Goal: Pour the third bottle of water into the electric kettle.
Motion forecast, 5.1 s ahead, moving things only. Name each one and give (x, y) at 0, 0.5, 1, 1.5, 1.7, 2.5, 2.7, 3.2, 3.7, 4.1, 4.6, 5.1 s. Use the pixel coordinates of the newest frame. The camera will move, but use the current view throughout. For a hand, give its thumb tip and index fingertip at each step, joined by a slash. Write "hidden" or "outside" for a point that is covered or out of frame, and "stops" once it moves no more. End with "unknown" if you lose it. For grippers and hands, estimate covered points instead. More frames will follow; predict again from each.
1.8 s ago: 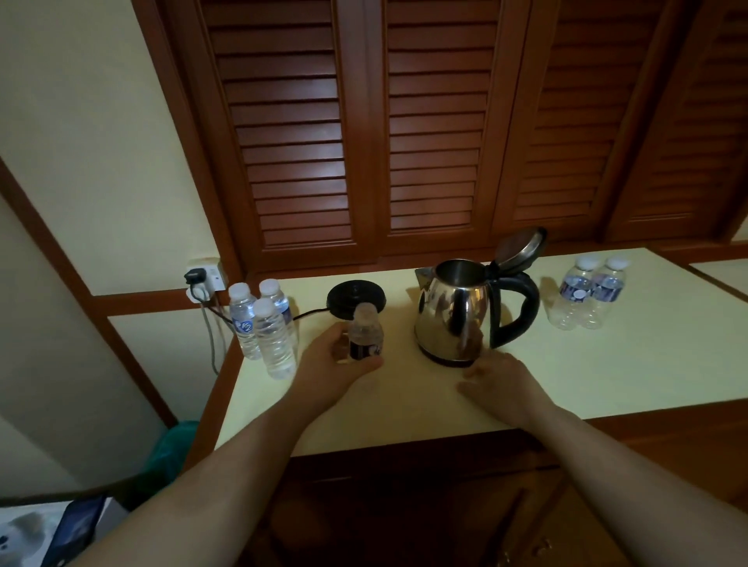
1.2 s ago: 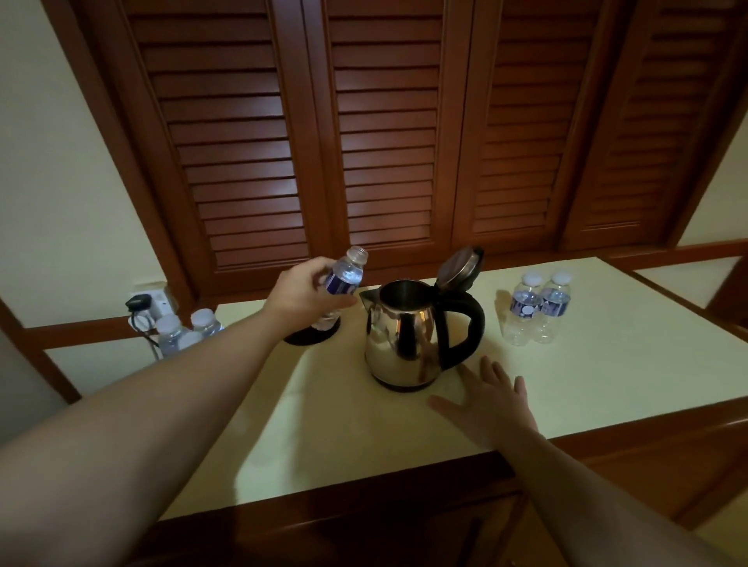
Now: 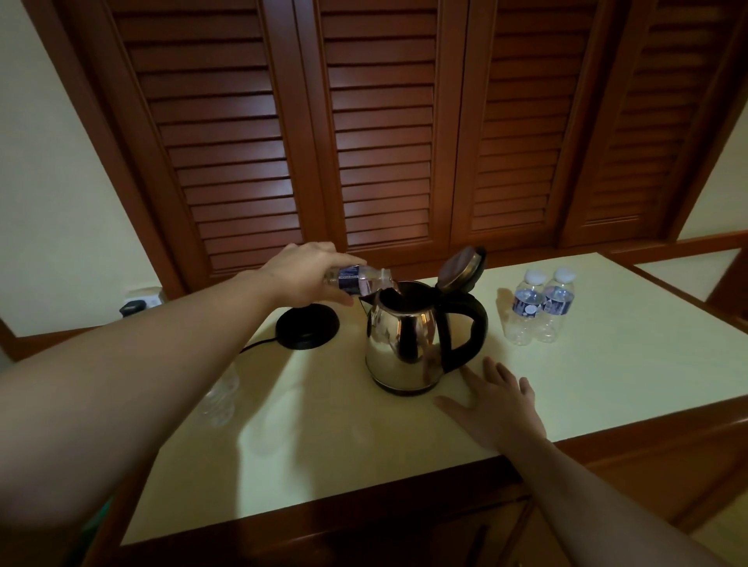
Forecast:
small water bottle with blue label: (344, 279) (347, 278) (348, 273) (355, 272) (356, 267) (359, 263) (349, 269) (304, 353) (295, 403) (305, 411) (340, 404) (395, 400)
white bottle cap: hidden hidden hidden hidden hidden hidden hidden hidden (337, 375) (334, 396) (373, 395) (430, 385)
left hand: (355, 296)/(369, 257) (357, 295)/(371, 256) (358, 290)/(373, 249) (356, 296)/(360, 257) (357, 290)/(354, 258) (360, 282)/(362, 251) (356, 291)/(347, 261) (315, 379)/(302, 347) (298, 432)/(290, 388) (309, 440)/(307, 397) (345, 432)/(344, 384) (404, 425)/(401, 380)
right hand: (439, 394)/(462, 359) (442, 392)/(462, 359) (443, 391)/(462, 358) (441, 391)/(462, 358) (442, 392)/(463, 359) (443, 391)/(462, 359) (443, 391)/(463, 360) (373, 420)/(380, 406) (335, 379)/(339, 368) (334, 402)/(330, 378) (370, 398)/(374, 393) (426, 382)/(436, 389)

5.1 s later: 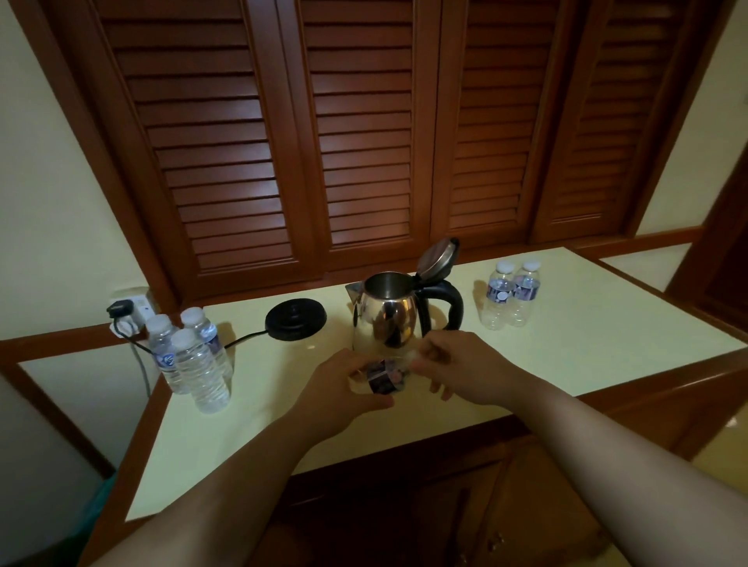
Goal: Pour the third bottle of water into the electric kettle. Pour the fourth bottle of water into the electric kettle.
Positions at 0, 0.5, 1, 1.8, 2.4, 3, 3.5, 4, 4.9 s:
small water bottle with blue label: (381, 378) (471, 349) (547, 314) (541, 309) stops
small clear unlabeled water bottle: (200, 372) (200, 372) (200, 372) (200, 372) (200, 372) (212, 372) (301, 388) (301, 395) (302, 387)
white bottle cap: (413, 359) (494, 321) (554, 281) stops
white bottle cap: (183, 338) (183, 338) (183, 338) (183, 338) (183, 338) (199, 340) (293, 353) (291, 352) (288, 349)
left hand: (390, 398)/(387, 359) (455, 392)/(437, 352) (460, 393)/(454, 381) (432, 395)/(431, 382) (238, 403)/(224, 408) (237, 384)/(221, 383) (323, 412)/(300, 396) (320, 413)/(300, 395) (318, 411)/(302, 389)
right hand: (409, 357)/(417, 363) (476, 327)/(490, 326) (545, 293)/(556, 286) (489, 343)/(494, 336) (344, 417)/(349, 387) (350, 417)/(350, 386) (347, 418)/(351, 389) (264, 361)/(305, 351) (286, 355)/(282, 345)

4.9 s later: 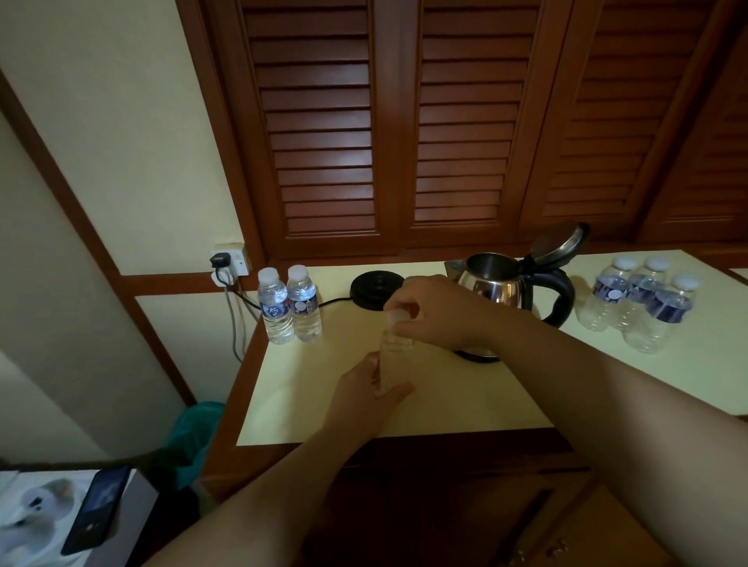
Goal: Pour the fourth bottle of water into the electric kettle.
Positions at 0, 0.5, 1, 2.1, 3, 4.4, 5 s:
small clear unlabeled water bottle: (396, 355) (395, 356) (396, 348) (444, 252) (437, 245) (450, 239) (454, 237)
left hand: (409, 381)/(393, 358) (412, 381)/(389, 353) (412, 370)/(389, 342) (445, 271)/(445, 241) (432, 260)/(440, 230) (446, 249)/(450, 219) (446, 245)/(468, 214)
right hand: (393, 322)/(386, 312) (448, 379)/(443, 355) (499, 377)/(521, 359) (508, 370)/(529, 342) stops

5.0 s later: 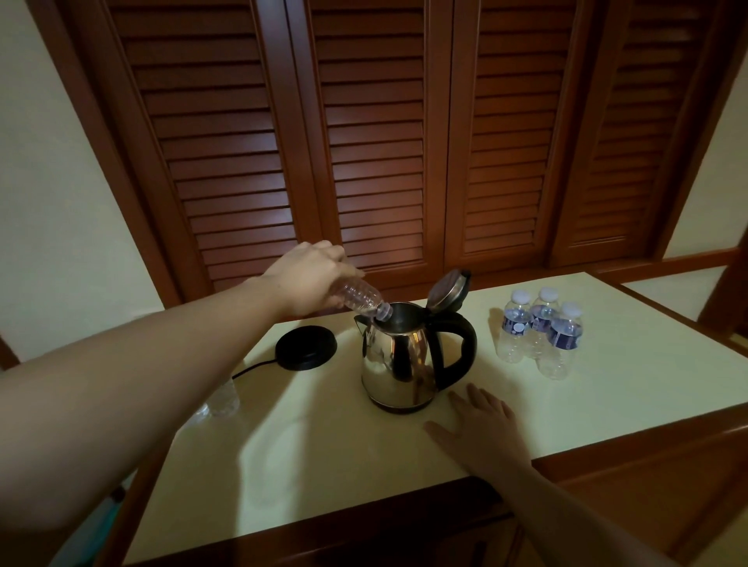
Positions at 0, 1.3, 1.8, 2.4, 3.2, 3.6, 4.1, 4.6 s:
small clear unlabeled water bottle: (354, 293) (307, 428) (313, 445) (343, 436) (450, 402) (500, 375) (520, 354) (532, 342)
white bottle cap: hidden (347, 406) (346, 435) (377, 427) (456, 371) (507, 342) (528, 324) (540, 311)
left hand: (346, 303)/(365, 270) (311, 461)/(300, 421) (318, 468)/(316, 422) (346, 455)/(344, 408) (465, 426)/(444, 400) (506, 402)/(482, 375) (528, 384)/(503, 365) (538, 375)/(508, 349)
right hand: (428, 420)/(450, 386) (354, 407)/(352, 393) (363, 436)/(354, 411) (382, 418)/(394, 432) (509, 383)/(513, 401) (534, 400)/(530, 396) (546, 389)/(586, 378) (546, 384)/(582, 375)

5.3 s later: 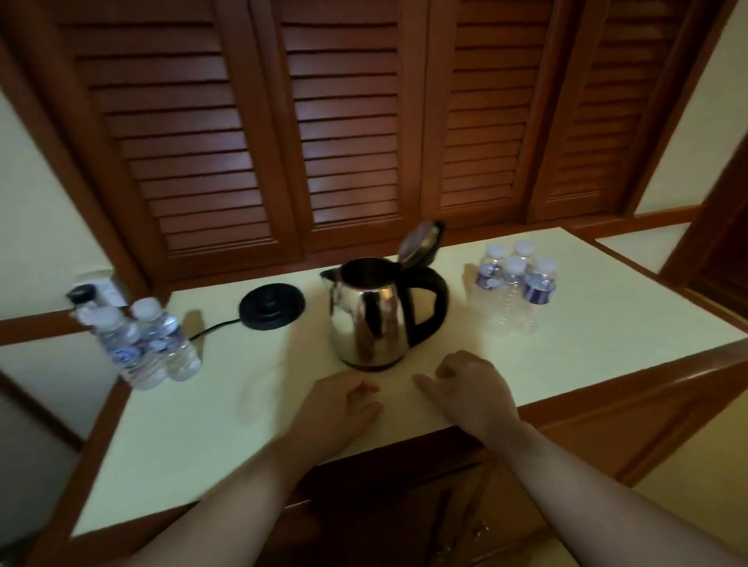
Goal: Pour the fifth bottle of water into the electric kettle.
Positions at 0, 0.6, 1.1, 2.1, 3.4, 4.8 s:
small water bottle with blue label: (127, 350) (127, 350) (126, 348) (258, 391) (260, 386) (300, 263)
white bottle cap: (106, 317) (106, 317) (105, 316) hidden (269, 336) hidden
left hand: (378, 404)/(377, 388) (170, 403)/(149, 407) (144, 364)/(127, 344) (271, 412)/(252, 383) (268, 415)/(252, 383) (316, 286)/(303, 255)
right hand: (415, 376)/(438, 380) (273, 426)/(292, 379) (272, 424)/(290, 378) (194, 369)/(246, 357) (273, 338)/(264, 325) (395, 371)/(426, 336)

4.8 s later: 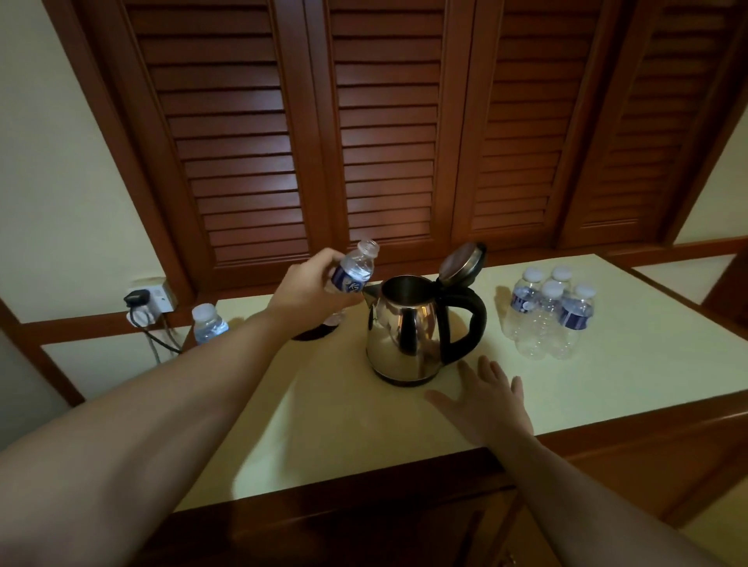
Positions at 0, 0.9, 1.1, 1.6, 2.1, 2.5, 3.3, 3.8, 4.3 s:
small water bottle with blue label: (347, 278) (345, 282) (344, 282) (342, 277) (342, 274) (344, 270) (347, 262) (351, 255) (357, 245)
left hand: (361, 300)/(350, 271) (353, 303)/(359, 264) (351, 302)/(360, 263) (350, 295)/(358, 259) (345, 290)/(358, 257) (346, 287)/(359, 254) (345, 278)/(363, 243) (345, 268)/(366, 237) (352, 252)/(380, 221)

